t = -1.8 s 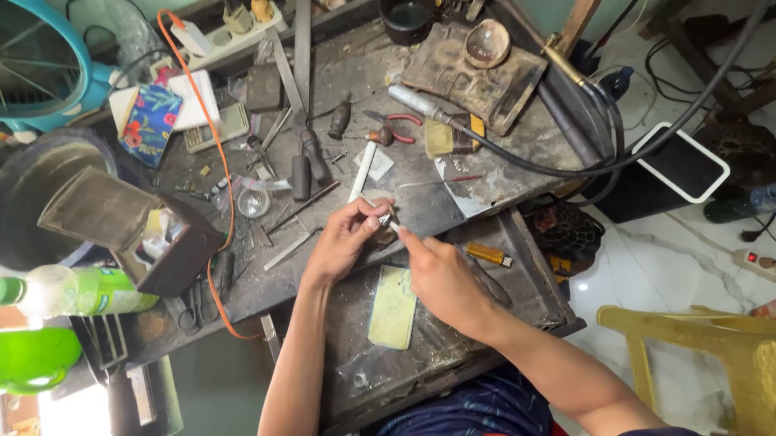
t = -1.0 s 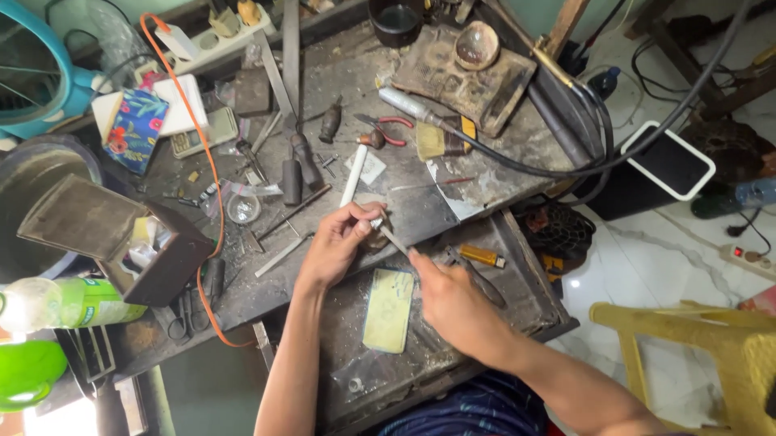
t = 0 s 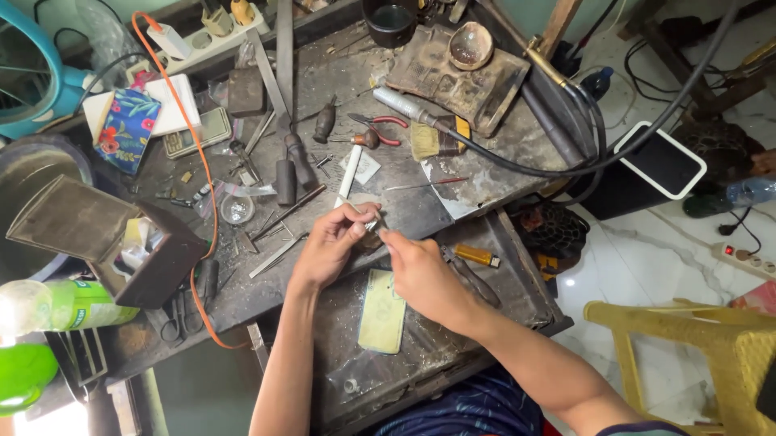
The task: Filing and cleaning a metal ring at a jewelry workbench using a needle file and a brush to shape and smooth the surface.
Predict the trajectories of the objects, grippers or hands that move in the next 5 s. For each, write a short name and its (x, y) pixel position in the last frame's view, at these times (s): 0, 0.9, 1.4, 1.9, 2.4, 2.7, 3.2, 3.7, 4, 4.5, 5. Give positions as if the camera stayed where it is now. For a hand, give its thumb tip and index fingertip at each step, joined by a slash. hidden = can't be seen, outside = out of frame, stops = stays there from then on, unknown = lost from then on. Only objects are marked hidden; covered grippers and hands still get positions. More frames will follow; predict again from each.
red-handled needle file: (383, 226) (380, 225) (391, 246) (391, 243) (383, 234) (399, 250) (391, 241) (387, 235) (398, 247) (397, 241) (388, 232)
right hand: (394, 253)/(378, 247) (394, 245)/(376, 233) (417, 272)/(400, 255) (411, 271)/(398, 250) (403, 264)/(387, 246) (425, 282)/(404, 273) (413, 267)/(396, 261) (406, 255)/(390, 248) (429, 278)/(409, 269) (420, 268)/(404, 259) (413, 258)/(394, 246)

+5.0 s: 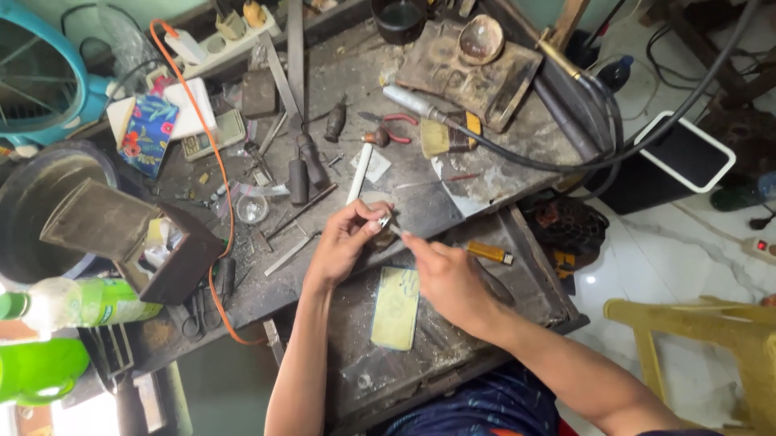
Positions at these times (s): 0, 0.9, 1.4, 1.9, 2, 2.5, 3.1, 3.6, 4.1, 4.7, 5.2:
silver metal ring: (383, 222) (384, 219) (381, 219) (382, 220) (383, 219) (385, 219) (361, 213) (370, 240) (382, 250) stops
red-handled needle file: (398, 230) (398, 224) (393, 220) (388, 221) (397, 242) (406, 244) (432, 179) (383, 127) stops
left hand: (382, 222)/(380, 221) (382, 222)/(380, 221) (381, 222)/(380, 219) (381, 222)/(379, 220) (381, 222)/(380, 219) (381, 222)/(382, 216) (362, 215)/(352, 212) (367, 245)/(375, 247) (385, 257)/(385, 256) (381, 257)/(381, 243) (386, 258)/(379, 243)
right hand: (423, 256)/(403, 244) (423, 252)/(404, 236) (417, 241)/(397, 231) (405, 244)/(389, 232) (423, 265)/(405, 256) (438, 268)/(420, 258) (461, 204)/(458, 198) (413, 144)/(403, 136) (394, 255)/(390, 243) (386, 257)/(385, 247) (389, 255)/(383, 251)

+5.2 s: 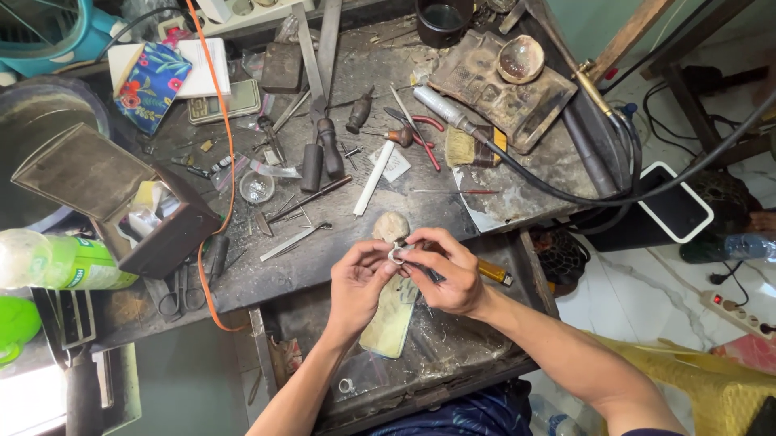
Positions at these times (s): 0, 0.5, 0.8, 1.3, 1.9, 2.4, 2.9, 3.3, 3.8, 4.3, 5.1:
silver metal ring: (396, 254) (396, 261) (402, 256) (373, 243) (380, 231) (389, 231) (387, 237) (386, 233) stops
red-handled needle file: (416, 131) (416, 131) (416, 131) (414, 124) (455, 189) (447, 255) (422, 251) (429, 259) (418, 248) (412, 237) (429, 250)
left hand: (396, 262)/(390, 245) (401, 265)/(395, 255) (406, 283)/(401, 246) (376, 253)/(366, 230) (381, 243)/(378, 218) (388, 237)/(390, 219) (393, 242)/(393, 227) (390, 239)/(391, 221) stops
right hand: (405, 260)/(401, 255) (402, 276)/(395, 270) (406, 261)/(404, 262) (420, 168)/(425, 148) (455, 211)/(438, 189) (467, 280)/(457, 265) (436, 272)/(418, 260) (450, 290)/(431, 275) (427, 264)/(412, 255) (420, 253)/(402, 242) (440, 276)/(422, 264)

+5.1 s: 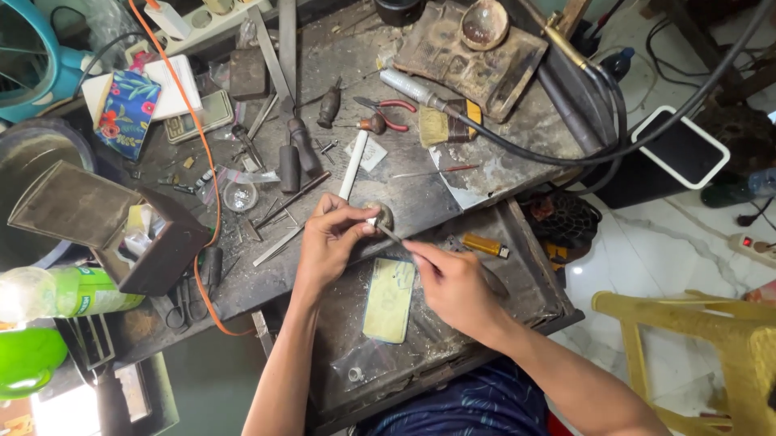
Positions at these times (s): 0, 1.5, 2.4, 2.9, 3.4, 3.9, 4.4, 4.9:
red-handled needle file: (395, 237) (385, 228) (391, 233) (386, 225) (385, 225) (390, 225) (390, 228) (426, 165)
right hand: (422, 259)/(403, 250) (404, 246)/(388, 240) (405, 251)/(390, 241) (397, 241)/(382, 233) (402, 243)/(384, 236) (412, 251)/(390, 235) (410, 248)/(393, 236) (460, 187)/(451, 180)

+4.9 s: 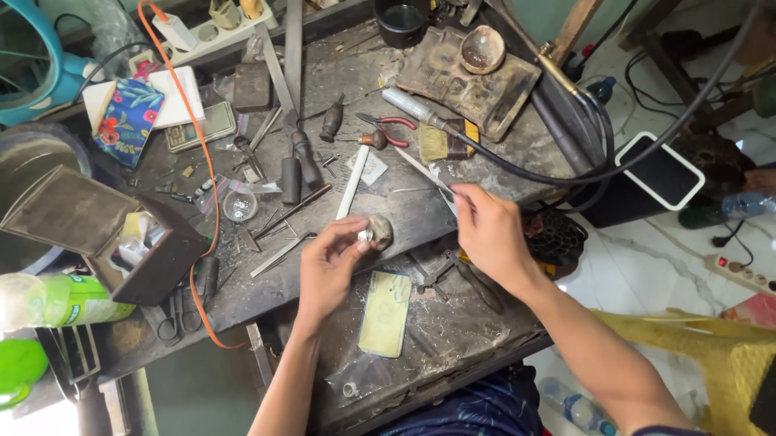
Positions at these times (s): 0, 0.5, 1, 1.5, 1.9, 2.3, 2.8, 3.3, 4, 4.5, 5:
silver metal ring: (365, 236) (364, 272) (371, 270) (371, 275) (371, 272) (370, 269) (372, 270) (380, 275) (371, 278) (361, 269) (357, 263)
red-handled needle file: (430, 178) (386, 120) (352, 120) stops
yellow-handled paintbrush: (447, 140) (447, 140) (447, 140) (447, 140) (446, 139) (436, 131) (464, 128) (481, 211) (402, 266) (398, 267) (410, 255)
left hand: (367, 243)/(365, 220) (376, 280)/(361, 270) (377, 278)/(377, 273) (380, 282)/(373, 277) (380, 280)/(372, 279) (376, 277)/(373, 274) (379, 278)/(374, 275) (386, 281)/(381, 276) (382, 278)/(383, 283) (376, 272)/(371, 253) (351, 265)/(352, 273)
right hand: (459, 200)/(450, 194) (409, 143)/(407, 132) (420, 204)/(419, 194) (472, 160)/(479, 137) (463, 163)/(453, 145) (452, 146)/(452, 134) (496, 101)/(485, 112) (477, 180)/(447, 206) (413, 279)/(407, 252) (399, 274)/(407, 249) (413, 263)/(429, 246)

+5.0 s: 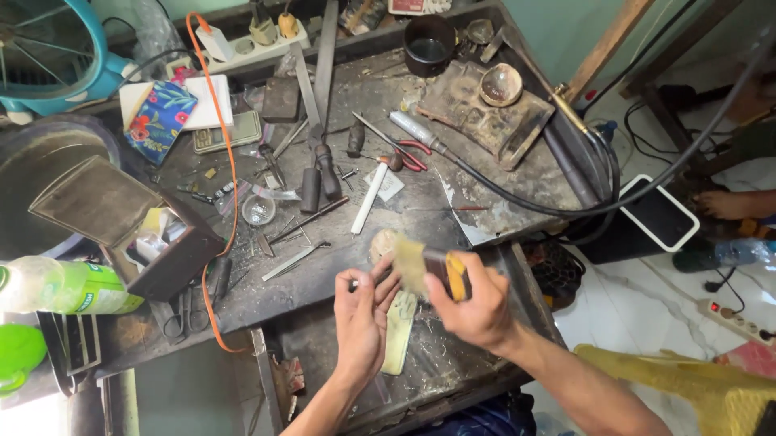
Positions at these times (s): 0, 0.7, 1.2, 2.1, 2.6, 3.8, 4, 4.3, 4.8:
silver metal ring: (373, 275) (369, 266) (364, 263) (384, 221) (377, 223) (382, 225) stops
yellow-handled paintbrush: (433, 269) (441, 226) (443, 250) (473, 161) stops
jeweler's saw with wooden handle: (445, 286) (445, 286) (445, 286) (445, 286) (445, 286) (472, 333) (459, 325) (447, 322) (439, 224)
left hand: (367, 276)/(367, 285) (368, 272)/(373, 253) (365, 269)/(364, 251) (390, 226)/(386, 224) (382, 230)/(374, 227) (383, 231)/(385, 216) (380, 230)/(383, 216) (382, 232)/(385, 217) (388, 235)/(385, 220)
right hand: (430, 279)/(445, 263) (470, 233)/(439, 222) (465, 263)/(445, 249) (354, 170)/(349, 149) (391, 152)/(400, 138) (536, 330)/(511, 306) (500, 323)/(473, 310) (493, 325)/(467, 315) (481, 282)/(461, 247)

